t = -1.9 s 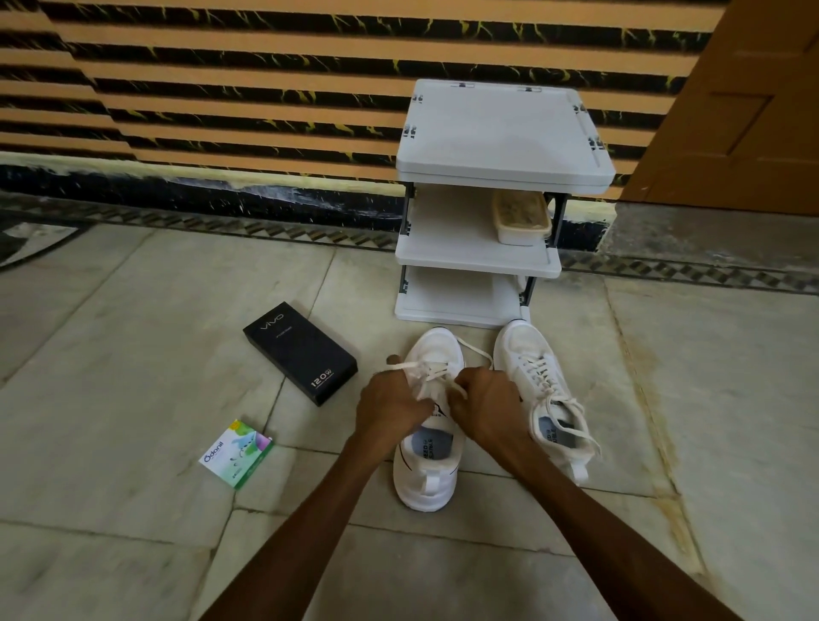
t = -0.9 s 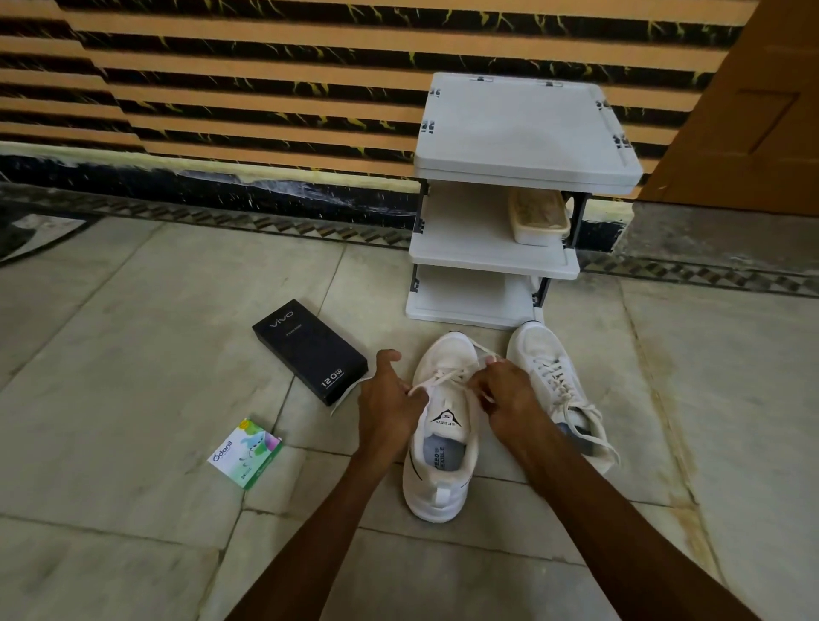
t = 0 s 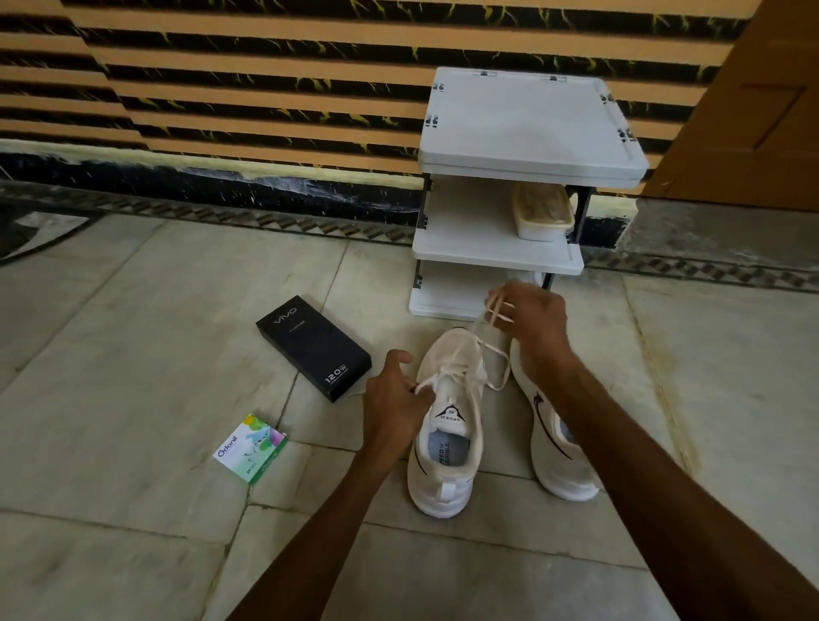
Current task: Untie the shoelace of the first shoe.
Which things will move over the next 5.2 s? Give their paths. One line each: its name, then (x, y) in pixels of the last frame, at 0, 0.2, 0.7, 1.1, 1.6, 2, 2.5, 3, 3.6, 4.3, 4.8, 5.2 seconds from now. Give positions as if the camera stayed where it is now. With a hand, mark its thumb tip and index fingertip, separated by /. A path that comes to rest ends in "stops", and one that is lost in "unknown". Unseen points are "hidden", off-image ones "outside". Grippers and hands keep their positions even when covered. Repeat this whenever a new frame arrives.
white shoelace: (479, 352) (462, 364) (479, 345) (447, 373) (456, 370) (482, 367) (481, 372) (453, 366) (429, 358) (445, 357) (436, 346) (478, 356)
left hand: (433, 382)/(410, 354) (435, 381)/(412, 355) (433, 381)/(423, 358) (437, 383)/(432, 389) (445, 385)/(454, 366) (448, 357)/(446, 354) (465, 367)/(458, 374) (429, 300)/(444, 301) (420, 311)/(430, 316) (436, 393)/(423, 362) (448, 388)/(426, 356) (440, 395)/(428, 368)
right hand: (505, 289)/(497, 295) (473, 331)/(464, 343) (506, 308)/(512, 301) (453, 373)/(461, 375) (458, 374)/(469, 378) (489, 402)/(487, 413) (490, 402)/(484, 409) (492, 408)/(488, 415) (489, 408)/(487, 413) (471, 349)/(474, 348) (449, 371)/(448, 354) (487, 323)/(478, 314)

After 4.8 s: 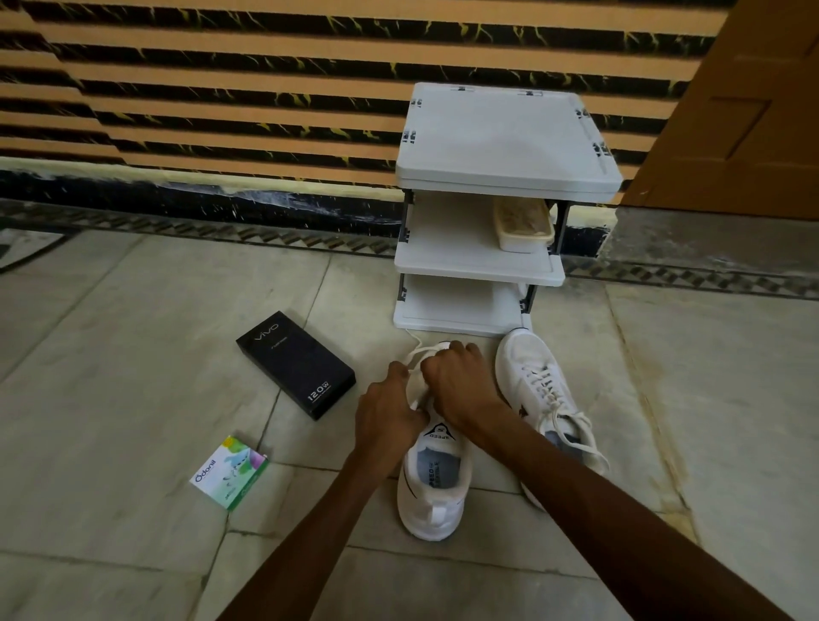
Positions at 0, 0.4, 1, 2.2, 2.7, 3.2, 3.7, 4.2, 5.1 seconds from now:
white shoelace: (420, 361) (461, 371) (442, 382) (444, 348) (428, 395) (456, 368) (458, 384) (462, 381) (468, 385)
left hand: (432, 404)/(409, 372) (424, 412)/(411, 384) (428, 412)/(409, 383) (424, 412)/(414, 392) (426, 410)/(415, 392) (426, 410)/(412, 381) (418, 406)/(415, 386) (445, 387)/(439, 370) (443, 376)/(445, 372)
right hand: (433, 387)/(432, 369) (470, 338)/(460, 329) (448, 352)/(437, 351) (446, 302)/(437, 292) (437, 393)/(438, 387) (475, 341)/(466, 345) (471, 329)/(465, 345) (458, 411)/(471, 417) (470, 411)/(475, 425)

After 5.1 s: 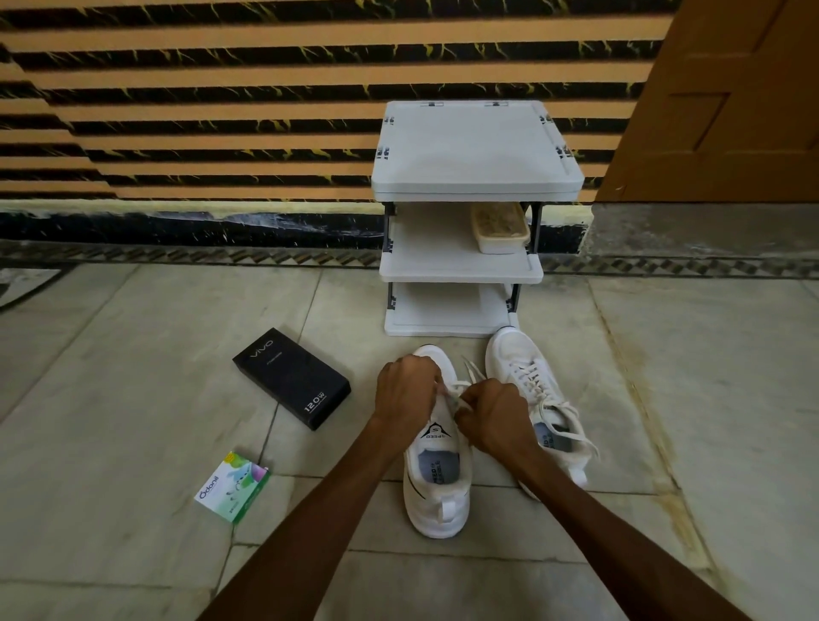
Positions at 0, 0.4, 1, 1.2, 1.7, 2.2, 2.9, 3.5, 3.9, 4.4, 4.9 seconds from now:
white shoelace: (458, 384) (441, 386) (438, 384) (452, 387) (427, 384) (383, 385) (395, 382) (439, 349) (413, 389) (453, 376) (433, 394)
left hand: (434, 377)/(436, 373) (405, 351)/(418, 352) (404, 332)/(421, 335) (437, 385)/(428, 382) (395, 350)/(395, 357) (425, 421)/(415, 393) (420, 408)/(410, 394) (420, 401)/(415, 407) (422, 399)/(413, 406) (419, 402)/(414, 409) (416, 400)/(414, 387)
right hand: (460, 409)/(466, 421) (462, 410)/(467, 416) (464, 411)/(466, 417) (466, 410)/(469, 420) (464, 410)/(467, 416) (428, 383)/(431, 374) (433, 371)/(432, 374) (451, 272)/(444, 265) (436, 386)/(436, 377) (461, 347)/(450, 343) (443, 392)/(445, 377)

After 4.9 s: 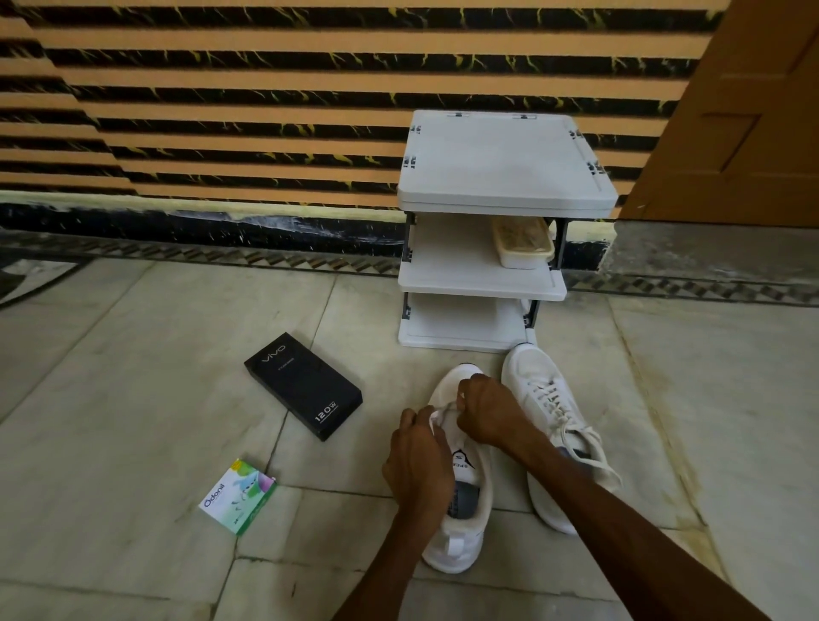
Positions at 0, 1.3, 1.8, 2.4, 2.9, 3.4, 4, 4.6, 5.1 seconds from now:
white shoelace: (448, 410) (474, 383) (469, 374) (490, 384) (476, 386) (483, 395) (482, 393) (471, 380) (459, 302)
left hand: (432, 416)/(430, 402) (450, 393)/(449, 388) (435, 337)/(437, 329) (456, 342)/(465, 358) (443, 391)/(429, 383) (442, 359)/(451, 391) (467, 411)/(454, 413) (440, 372)/(432, 378) (451, 276)/(448, 273)
right hand: (459, 408)/(460, 393) (465, 432)/(479, 430) (482, 430)/(486, 444) (490, 432)/(494, 422) (493, 434)/(498, 423) (493, 434)/(501, 416) (482, 441)/(492, 420) (481, 437)/(487, 428) (487, 393)/(489, 394)

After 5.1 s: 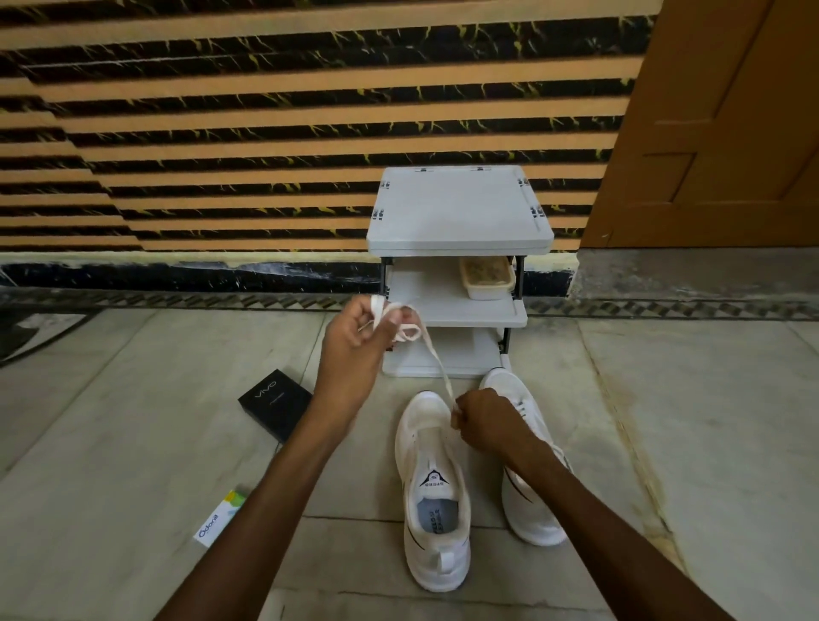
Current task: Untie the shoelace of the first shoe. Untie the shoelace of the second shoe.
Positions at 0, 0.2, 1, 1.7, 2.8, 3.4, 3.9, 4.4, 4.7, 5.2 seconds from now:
white sneaker: (433, 488) (433, 488) (433, 488) (433, 488) (433, 488) (433, 488) (442, 489) (426, 472) (409, 437) (408, 428)
white sneaker: (527, 461) (527, 461) (527, 461) (527, 461) (527, 461) (527, 461) (526, 450) (509, 452) (490, 453) (492, 455)
white shoelace: (412, 333) (427, 370) (518, 355) (694, 489) (661, 504) (720, 520) (757, 537) stops
white shoelace: (522, 412) (522, 412) (522, 412) (522, 412) (522, 412) (522, 412) (522, 412) (522, 412) (522, 412) (493, 431)
left hand: (402, 312)/(401, 310) (431, 370)/(440, 358) (518, 321)/(536, 327) (692, 495)/(690, 501) (650, 468)/(658, 472) (655, 482)/(660, 492) (483, 447)/(478, 426) (454, 457)/(431, 418) (435, 425)/(416, 392) (467, 410)/(464, 404)
right hand: (456, 414)/(459, 415) (437, 386)/(434, 395) (517, 468)/(520, 473) (712, 506)/(698, 494) (676, 516)/(684, 486) (741, 524)/(725, 503) (522, 454)/(538, 417) (499, 470)/(505, 426) (475, 469)/(485, 426) (514, 441)/(512, 429)

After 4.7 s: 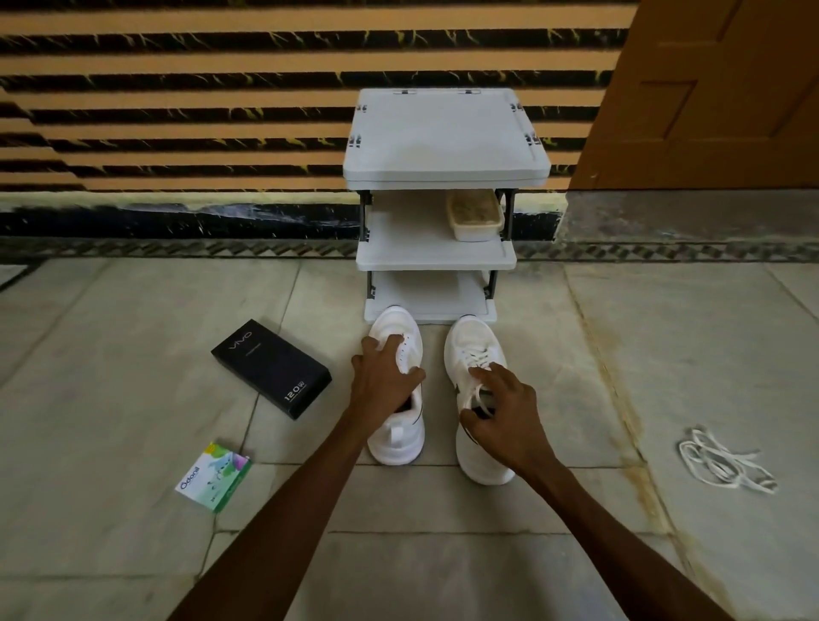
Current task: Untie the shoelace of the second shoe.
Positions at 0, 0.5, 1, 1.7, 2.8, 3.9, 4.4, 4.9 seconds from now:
white shoelace: (477, 364) (480, 375) (476, 380) (485, 387) (470, 379) (472, 381) (491, 383) (497, 386)
left hand: (421, 371)/(401, 339) (455, 355)/(452, 349) (471, 383)/(474, 381) (437, 298)/(419, 315) (466, 395)/(448, 360) (481, 393)/(453, 353) (470, 397)/(447, 352) (458, 401)/(453, 403)
right hand: (463, 413)/(473, 370) (502, 384)/(500, 373) (488, 387)/(493, 386) (593, 332)/(609, 344) (491, 416)/(482, 384) (482, 422)/(494, 407) (526, 358)/(525, 363) (545, 376)/(541, 374)

